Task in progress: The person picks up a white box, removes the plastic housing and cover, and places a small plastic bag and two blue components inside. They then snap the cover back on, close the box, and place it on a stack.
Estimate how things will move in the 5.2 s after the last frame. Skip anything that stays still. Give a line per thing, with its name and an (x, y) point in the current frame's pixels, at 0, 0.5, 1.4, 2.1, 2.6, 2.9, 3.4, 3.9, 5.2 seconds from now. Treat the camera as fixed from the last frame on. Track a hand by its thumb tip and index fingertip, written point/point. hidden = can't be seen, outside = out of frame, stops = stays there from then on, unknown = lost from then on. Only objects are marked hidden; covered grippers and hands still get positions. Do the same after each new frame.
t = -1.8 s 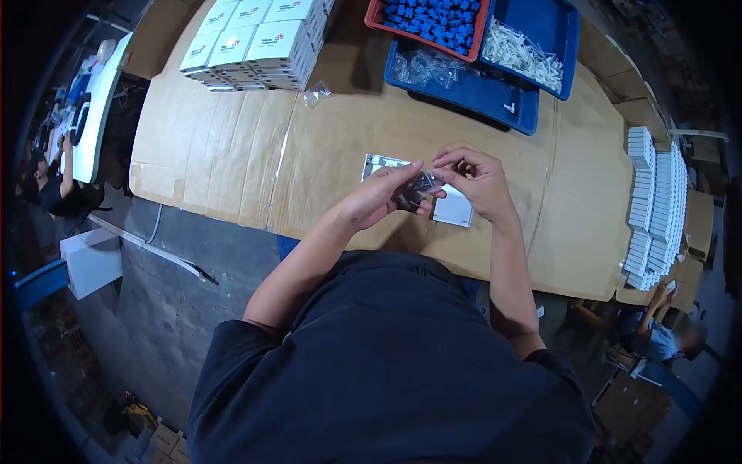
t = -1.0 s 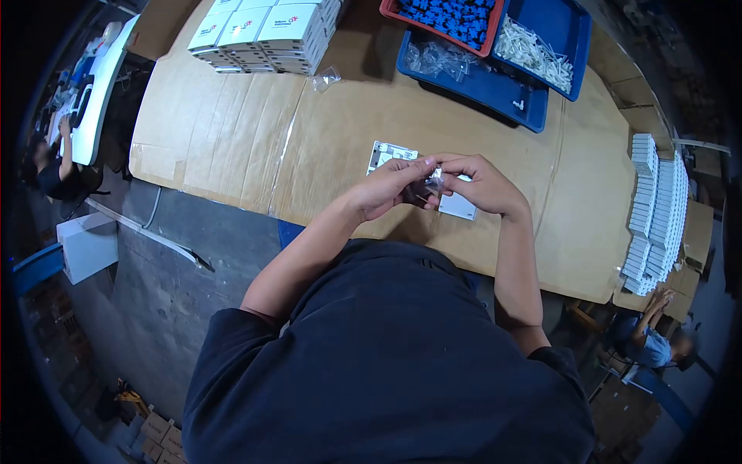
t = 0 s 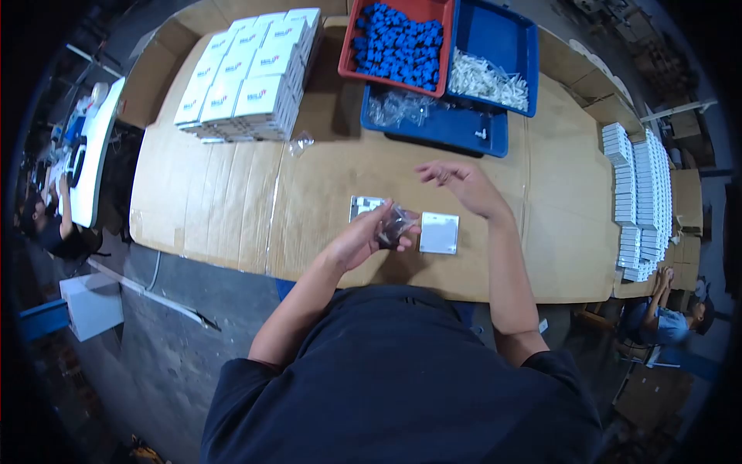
small clear plastic bag: (394, 226) (395, 230) (394, 225) (399, 232) (395, 230) (396, 228) (391, 222) (387, 220) (385, 214)
white wall plug: hidden hidden (475, 140) (409, 220) (404, 215) hidden hidden hidden hidden
left hand: (387, 198)/(414, 217) (388, 205)/(412, 221) (385, 196)/(414, 216) (395, 205)/(415, 221) (391, 201)/(411, 213) (389, 201)/(410, 212) (383, 196)/(410, 211) (380, 194)/(406, 209) (370, 186)/(404, 200)
right hand: (434, 170)/(422, 174) (485, 93)/(483, 84) (480, 140)/(480, 134) (416, 221)/(411, 220) (407, 212)/(397, 222) (397, 212)/(392, 228) (449, 139)/(445, 137) (499, 85)/(500, 81) (438, 186)/(431, 179)

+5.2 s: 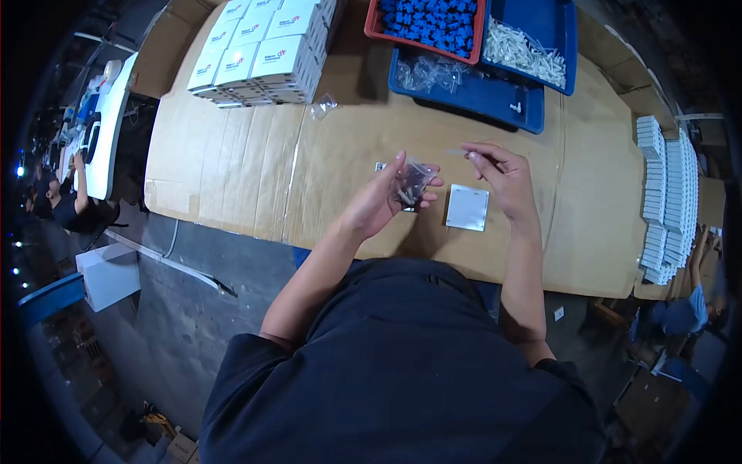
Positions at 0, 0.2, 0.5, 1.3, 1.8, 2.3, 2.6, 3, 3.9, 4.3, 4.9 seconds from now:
small clear plastic bag: (412, 183) (415, 187) (418, 193) (413, 189) (428, 170) (420, 171) (417, 170) (415, 172) (413, 171) (407, 167) (438, 170)
thin clear sleeve: (457, 152) (443, 163) (426, 180) (419, 192) hidden hidden hidden hidden hidden hidden hidden
left hand: (397, 152)/(433, 170) (406, 154)/(440, 173) (413, 162)/(440, 179) (406, 162)/(432, 177) (415, 163)/(423, 162) (407, 160)/(411, 153) (406, 160)/(409, 153) (403, 159)/(405, 155) (409, 162)/(413, 159) (390, 143)/(407, 151) (410, 165)/(413, 162)
right hand: (471, 157)/(464, 149) (461, 168)/(458, 161) (441, 174)/(436, 168) (428, 188)/(427, 186) (444, 161)/(452, 136) (438, 163)/(433, 154) (438, 159)/(432, 151) (431, 160)/(428, 153) (424, 164)/(421, 159) (428, 167)/(422, 160) (442, 172)/(445, 148)

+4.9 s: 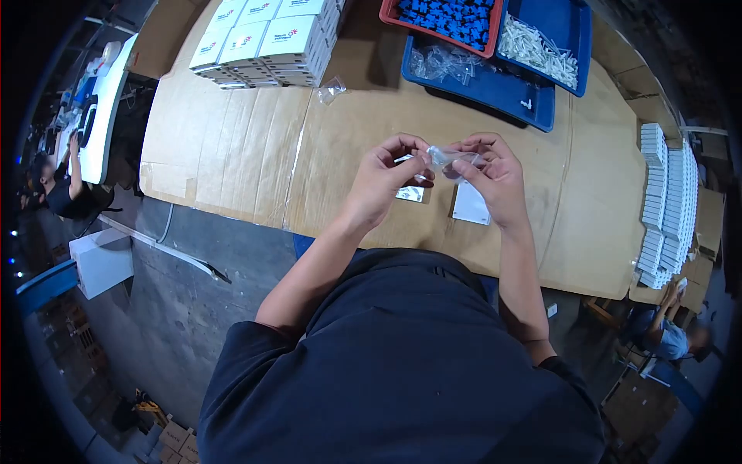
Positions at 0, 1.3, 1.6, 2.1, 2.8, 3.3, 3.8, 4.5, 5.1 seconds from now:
small clear plastic bag: (453, 161) (440, 153) (432, 153) (430, 153) (406, 172) stops
left hand: (427, 154)/(429, 151) (416, 150)/(416, 141) (422, 162)/(418, 136) (411, 162)/(411, 146) (393, 177)/(395, 167) (387, 180)/(389, 171) (385, 185)/(386, 175) (389, 187)/(389, 177) (393, 197)/(398, 180)
right hand: (458, 164)/(461, 140) (449, 156)/(450, 128) (446, 162)/(444, 137) (444, 163)/(441, 143) (422, 181)/(422, 171) (415, 185)/(420, 180) (418, 182)/(424, 179) (417, 180)/(425, 177) (416, 187)/(420, 186)

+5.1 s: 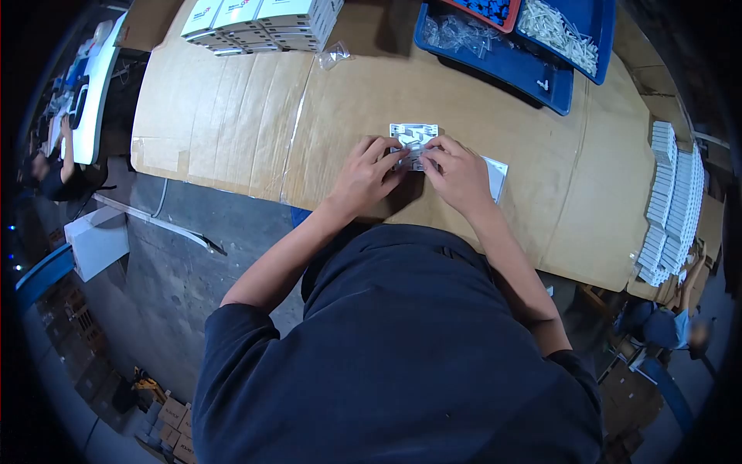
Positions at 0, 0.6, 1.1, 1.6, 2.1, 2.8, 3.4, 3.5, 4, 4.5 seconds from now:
blue plastic connector: hidden hidden hidden hidden hidden hidden hidden hidden outside (584, 48)
left hand: (400, 171)/(406, 152) (397, 164)/(400, 153) (399, 164)/(399, 152) (398, 170)/(402, 155) (398, 171)/(401, 157) (418, 180)/(399, 120) stops
right hand: (426, 161)/(429, 160) (432, 156)/(431, 151) (437, 155)/(437, 150) (434, 160)/(439, 155) (435, 158)/(435, 154) (514, 31)/(509, 28) outside outside outside (599, 57)/(595, 46)

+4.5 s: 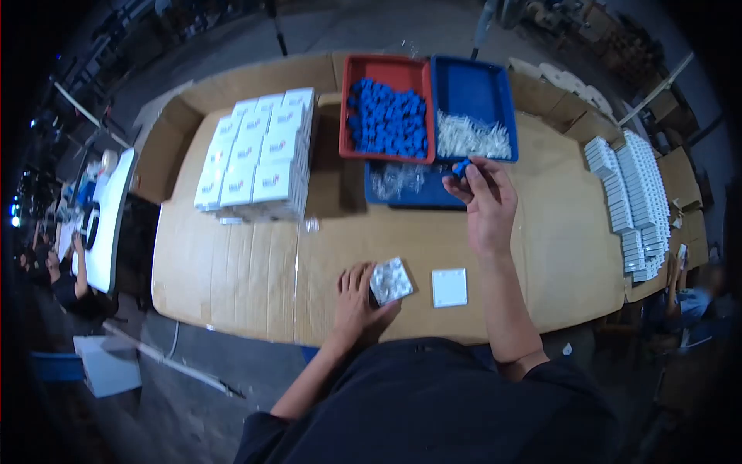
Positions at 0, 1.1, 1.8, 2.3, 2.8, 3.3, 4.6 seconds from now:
white square plastic housing: (391, 281) (380, 282) (377, 283) (376, 283) (378, 281) (378, 281) (377, 272)
blue plastic connector: (461, 168) (375, 274) (364, 275) (363, 274) (364, 274) (364, 273) (359, 263)
left hand: (393, 303)/(373, 266) (383, 303)/(359, 261) (382, 300)/(359, 263) (381, 300)/(357, 262) stops
right hand: (472, 169)/(470, 160) (377, 279)/(373, 268) (373, 281)/(368, 271) (373, 279)/(368, 270) (374, 277)/(369, 267) (372, 278)/(369, 269) (400, 284)/(393, 258)

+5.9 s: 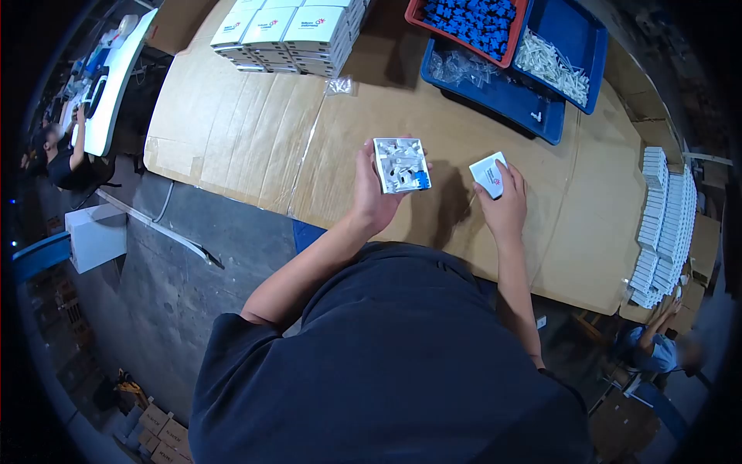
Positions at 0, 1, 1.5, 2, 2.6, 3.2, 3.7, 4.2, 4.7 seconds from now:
small clear plastic bag: (401, 162) (432, 176) (427, 180) (427, 183) hidden hidden hidden hidden hidden
white square plastic housing: (401, 165) (432, 177) (427, 180) (427, 183) (423, 190) (414, 191) (435, 158) (433, 157) (457, 170)
white square cover with logo: (490, 174) (446, 150) (422, 159) (423, 164) (421, 175) (413, 182) (446, 161) (447, 157) (483, 176)
blue plastic connector: (422, 180) (450, 195) (447, 195) (446, 199) (441, 206) hidden hidden hidden hidden
left hand: (369, 141)/(410, 139) (400, 142)/(449, 157) (398, 142)/(442, 153) (403, 150)/(441, 159) (402, 152)/(438, 165) (394, 155)/(428, 164) (437, 168)/(439, 154) (434, 167)/(435, 150) (443, 173)/(444, 144)
right hand: (478, 187)/(498, 163) (461, 154)/(440, 132) (435, 169)/(419, 146) (434, 170)/(419, 153) (423, 175)/(412, 159) (416, 191)/(406, 164) (437, 182)/(437, 160) (447, 179)/(448, 157) (457, 175)/(470, 145)

